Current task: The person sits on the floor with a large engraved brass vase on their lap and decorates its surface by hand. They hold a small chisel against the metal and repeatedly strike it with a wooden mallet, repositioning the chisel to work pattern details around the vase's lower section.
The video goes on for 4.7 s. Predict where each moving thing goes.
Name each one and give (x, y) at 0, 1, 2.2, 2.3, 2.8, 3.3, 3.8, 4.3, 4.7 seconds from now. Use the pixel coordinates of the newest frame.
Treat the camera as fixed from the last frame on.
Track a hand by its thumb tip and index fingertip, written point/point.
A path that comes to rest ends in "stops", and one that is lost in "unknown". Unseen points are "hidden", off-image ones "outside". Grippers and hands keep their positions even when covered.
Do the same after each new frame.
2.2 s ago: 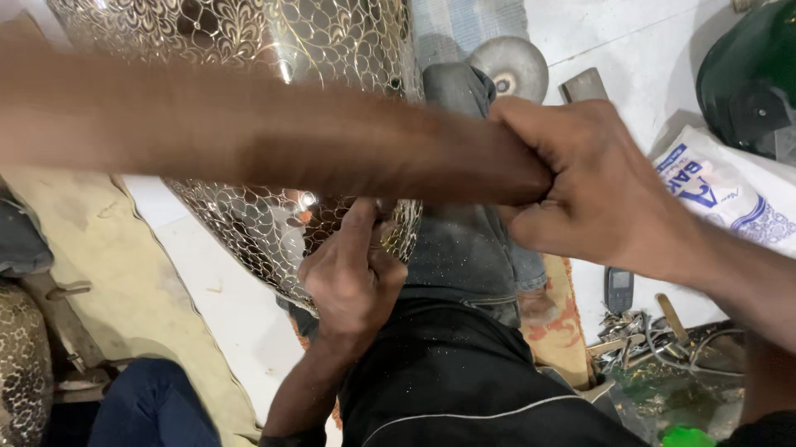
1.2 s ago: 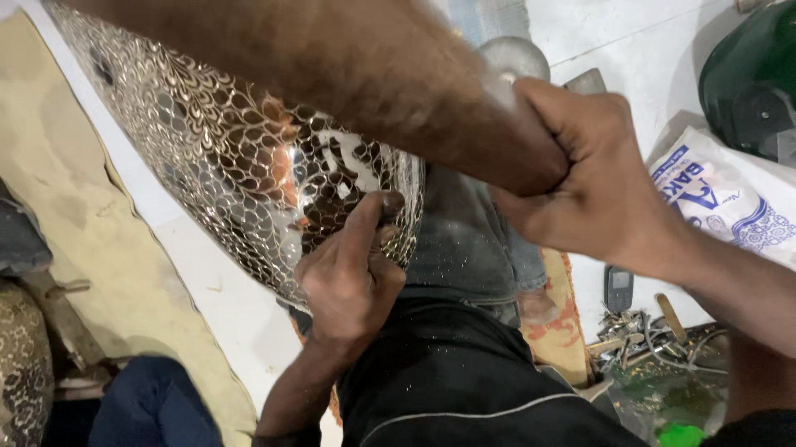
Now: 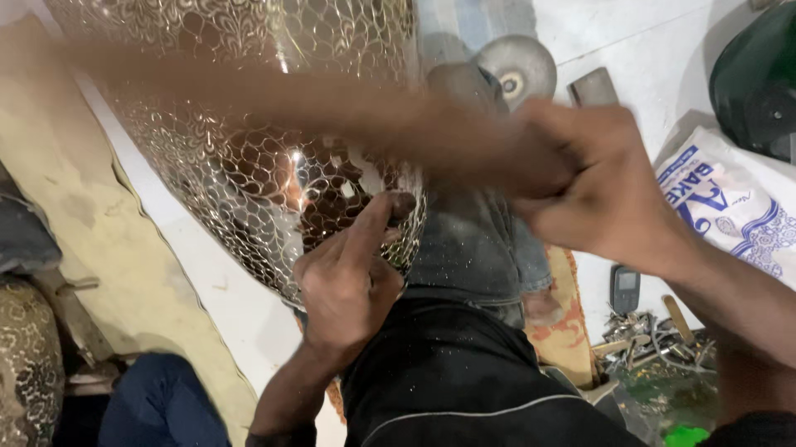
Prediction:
wooden mallet stick: (317, 112) (361, 202) (360, 187) (352, 174) (362, 167) (388, 108) (500, 160) (527, 140) (545, 155)
small dark metal chisel: (398, 209) hidden hidden (388, 224) (391, 222) (403, 207) (157, 258) (234, 212) (257, 216)
large engraved brass vase: (280, 72) (280, 72) (280, 72) (280, 72) (280, 72) (280, 72) (304, 101) (347, 65) (375, 45)
left hand: (368, 252)/(387, 193) (366, 250)/(365, 206) (373, 269)/(373, 199) (369, 267)/(375, 199) (366, 263)/(377, 196) (374, 263)/(381, 194) (179, 233)/(119, 223) (222, 170)/(209, 167) (243, 181)/(241, 175)
right hand: (516, 185)/(520, 174) (523, 214)/(526, 186) (527, 208)/(525, 188) (530, 202)/(535, 188) (525, 204)/(531, 183) (539, 214)/(529, 189) (449, 200)/(460, 183) (487, 160)/(483, 184) (502, 150)/(492, 172)

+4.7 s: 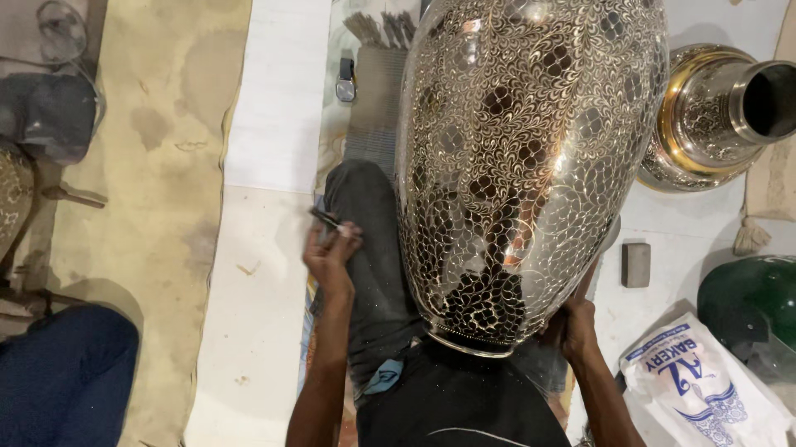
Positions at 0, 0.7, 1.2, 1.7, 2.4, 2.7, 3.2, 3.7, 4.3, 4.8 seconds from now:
wooden mallet stick: (580, 288) (580, 278) (627, 259) (568, 264) (567, 278) (548, 275) (545, 291) (575, 284) (532, 286) (596, 290)
small dark metal chisel: (333, 222) (292, 169) (517, 139) (560, 215) (545, 260) (522, 263) (504, 272) (484, 275) stops
large engraved brass vase: (529, 155) (527, 147) (532, 177) (514, 172) stops
left hand: (347, 188)/(338, 181) (323, 168)/(297, 124) (521, 178)/(540, 115) (537, 246)/(565, 216) (504, 264)/(558, 247) (484, 268)/(538, 250) (464, 272)/(518, 258) (437, 281)/(491, 258) (434, 286)/(490, 257) (433, 288)/(490, 257)
right hand: (544, 269)/(531, 282) (540, 265)/(536, 269) (542, 278)/(559, 267) (516, 288)/(538, 276) (520, 291)/(544, 277) (516, 297)/(538, 295) (547, 337)/(561, 336) (546, 334)/(555, 328) (542, 334)/(551, 329) (551, 325)/(565, 320)

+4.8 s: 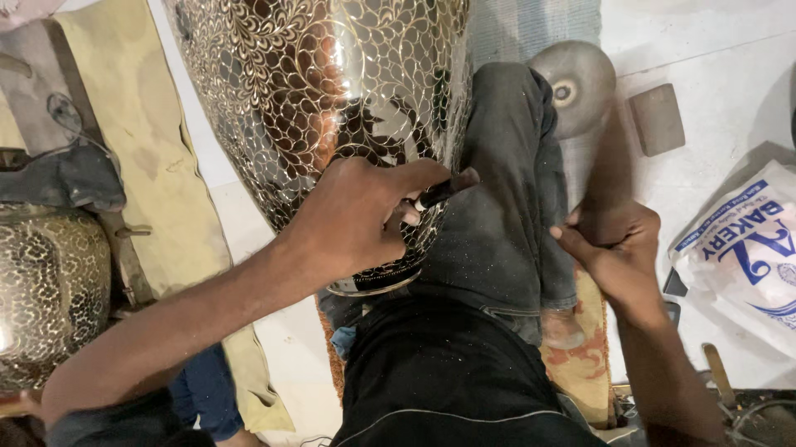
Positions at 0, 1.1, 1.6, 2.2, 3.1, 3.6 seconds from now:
wooden mallet stick: (609, 168) (583, 175) (535, 182) (530, 183) (669, 129) (506, 155)
left hand: (389, 226)/(441, 175) (383, 219)/(439, 172) (385, 218)/(443, 169) (380, 218)/(436, 170) (381, 227)/(435, 167) (374, 230)/(417, 171)
right hand: (558, 229)/(574, 217) (557, 227)/(571, 219) (552, 223)/(567, 222) (550, 219)/(563, 220) (539, 215)/(566, 223) (503, 220)/(547, 216)

